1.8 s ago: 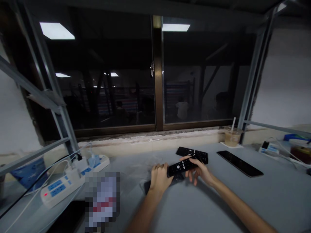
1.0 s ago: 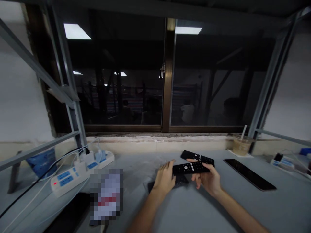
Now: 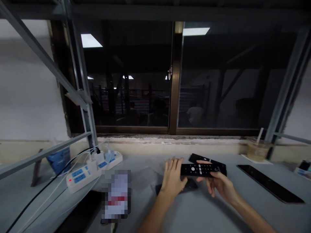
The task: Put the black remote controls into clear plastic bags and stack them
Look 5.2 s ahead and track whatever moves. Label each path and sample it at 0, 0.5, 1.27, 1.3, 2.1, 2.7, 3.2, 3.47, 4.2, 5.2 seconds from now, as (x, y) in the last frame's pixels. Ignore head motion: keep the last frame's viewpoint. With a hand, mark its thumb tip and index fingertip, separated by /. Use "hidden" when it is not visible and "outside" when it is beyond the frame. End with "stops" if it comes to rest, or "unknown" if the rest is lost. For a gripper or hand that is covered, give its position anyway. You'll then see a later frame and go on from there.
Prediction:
black remote control: (200, 170) (200, 160) (196, 165) (195, 165) (194, 166) (194, 166) (194, 165) (202, 159) (201, 165) (196, 173)
clear plastic bag: (163, 168) (158, 166) (155, 169) (155, 169) (156, 166) (157, 162) (159, 169) (157, 170) (161, 171) (161, 174)
left hand: (185, 177)/(183, 160) (173, 176)/(172, 163) (169, 173)/(164, 169) (169, 174)/(164, 168) (161, 168)/(168, 161) (163, 165)/(165, 165) (170, 171)/(173, 163) (169, 168)/(174, 167) (177, 168)/(175, 165) (181, 180)/(180, 172)
right hand: (209, 170)/(194, 164) (210, 163)/(202, 157) (204, 177)/(194, 170) (203, 178)/(194, 171) (205, 179)/(193, 171) (204, 180)/(193, 172) (205, 178)/(193, 171) (208, 171)/(202, 163) (214, 165)/(211, 165) (209, 163)/(196, 166)

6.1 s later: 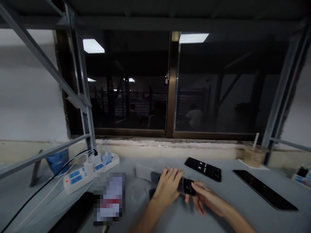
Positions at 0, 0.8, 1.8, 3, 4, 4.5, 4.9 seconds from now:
black remote control: (175, 183) (180, 175) (168, 189) (169, 204) (172, 197) stops
clear plastic bag: (163, 178) (172, 177) (176, 187) (176, 202) (176, 195) stops
clear plastic bag: hidden hidden hidden hidden (143, 177) (146, 175) (154, 175)
left hand: (181, 186)/(184, 174) (175, 184)/(173, 172) (187, 193)/(185, 172) (196, 202)/(180, 179) (154, 172)/(154, 170) (154, 173)/(155, 173) (166, 176)/(170, 176)
right hand: (189, 183)/(185, 193) (197, 174)/(191, 171) (199, 172)/(187, 169) (191, 182)/(195, 189) (206, 178)/(205, 170) (208, 181)/(204, 174) (208, 183)/(203, 175)

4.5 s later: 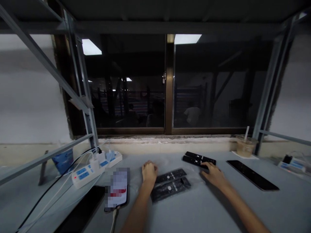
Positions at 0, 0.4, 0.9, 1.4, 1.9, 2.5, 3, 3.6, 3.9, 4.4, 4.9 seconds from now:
black remote control: (197, 162) (196, 164) (196, 164) (194, 165) (190, 166) (190, 167) (190, 168) (195, 155) (197, 152) (199, 151) (200, 157)
clear plastic bag: (148, 170) (156, 168) (160, 171) (159, 169) (160, 169) (164, 170) (162, 169) (155, 169) stops
left hand: (155, 167)/(157, 167) (167, 168)/(170, 168) (182, 182)/(178, 173) (173, 169)/(174, 172) (169, 173)/(174, 173) (174, 173)/(178, 172) (170, 172)/(177, 169) (164, 170)/(167, 171) (167, 172)/(170, 171) (165, 169)/(170, 166) (166, 170)/(170, 167)
right hand: (204, 171)/(201, 165) (204, 173)/(200, 167) (204, 166)/(204, 164) (199, 172)/(196, 165) (200, 175)/(193, 166) (199, 176)/(191, 166) (199, 174)/(191, 165) (206, 165)/(195, 156) (208, 163)/(198, 155) (205, 158)/(204, 151) (211, 154)/(212, 151)

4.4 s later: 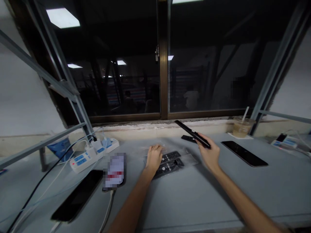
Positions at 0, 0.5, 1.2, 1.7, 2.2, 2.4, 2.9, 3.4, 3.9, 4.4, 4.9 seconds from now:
black remote control: (192, 134) (194, 140) (188, 149) (185, 150) (181, 153) (177, 155) (173, 158) (173, 157) (183, 145) (178, 147) (174, 150)
clear plastic bag: (151, 152) (151, 153) (154, 153) (152, 154) (151, 154) (151, 154) (154, 154) (155, 155) (165, 151) (168, 150) (169, 151)
left hand: (160, 153)/(165, 150) (161, 153)/(165, 151) (168, 155)/(171, 150) (173, 157)/(171, 155) (171, 157)/(171, 154) (173, 157)/(173, 154) (175, 159)/(175, 154) (175, 159)/(174, 152) (167, 155)/(167, 147) (173, 156)/(169, 147) (175, 157)/(171, 146)
right hand: (199, 140)/(198, 133) (205, 137)/(207, 133) (199, 139)/(197, 138) (196, 139)/(194, 142) (188, 147)/(186, 148) (184, 152)/(179, 149) (180, 159)/(175, 151) (181, 154)/(175, 146) (196, 138)/(188, 138) (194, 139)/(188, 138) (190, 144)/(188, 139)

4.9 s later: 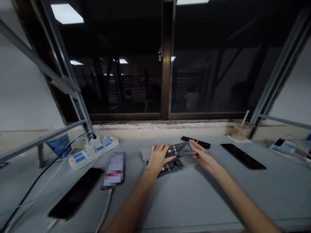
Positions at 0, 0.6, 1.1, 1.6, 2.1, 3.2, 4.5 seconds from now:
black remote control: (173, 150) (169, 154) (165, 158) (164, 161) (167, 168) (168, 174) (169, 173)
clear plastic bag: (169, 151) (170, 154) (169, 157) (169, 160) (170, 167) (171, 174) (173, 173)
left hand: (175, 157)/(171, 147) (178, 161)/(175, 148) (178, 161)/(176, 149) (179, 164)/(179, 151) (186, 175)/(181, 165) (189, 186)/(190, 173) (154, 152)/(155, 153)
right hand: (190, 145)/(188, 141) (186, 149)/(184, 146) (181, 150)/(180, 149) (182, 152)/(179, 153) (182, 159)/(189, 163) (199, 149)/(202, 142) (196, 152)/(197, 144)

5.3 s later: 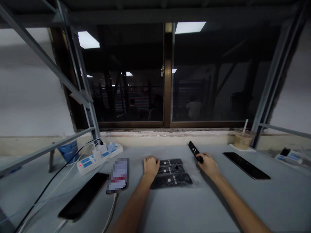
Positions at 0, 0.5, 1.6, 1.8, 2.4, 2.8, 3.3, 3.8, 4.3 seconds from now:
black remote control: (196, 152) (195, 153) (195, 153) (193, 153) (186, 143) (185, 145) stops
clear plastic bag: (153, 159) (153, 160) (162, 161) (163, 162) (160, 157) (161, 157) (159, 157) stops
left hand: (157, 159)/(157, 162) (158, 159)/(157, 162) (162, 161)/(165, 161) (165, 163)/(165, 163) (161, 160)/(168, 153) (166, 159)/(170, 156) (163, 158)/(166, 159) stops
right hand: (201, 161)/(197, 157) (199, 162)/(193, 156) (195, 159)/(194, 156) (193, 157)/(194, 154) (194, 153)/(192, 144) (193, 154)/(189, 146) (193, 153)/(190, 146) (199, 154)/(189, 150) (195, 152)/(193, 146)

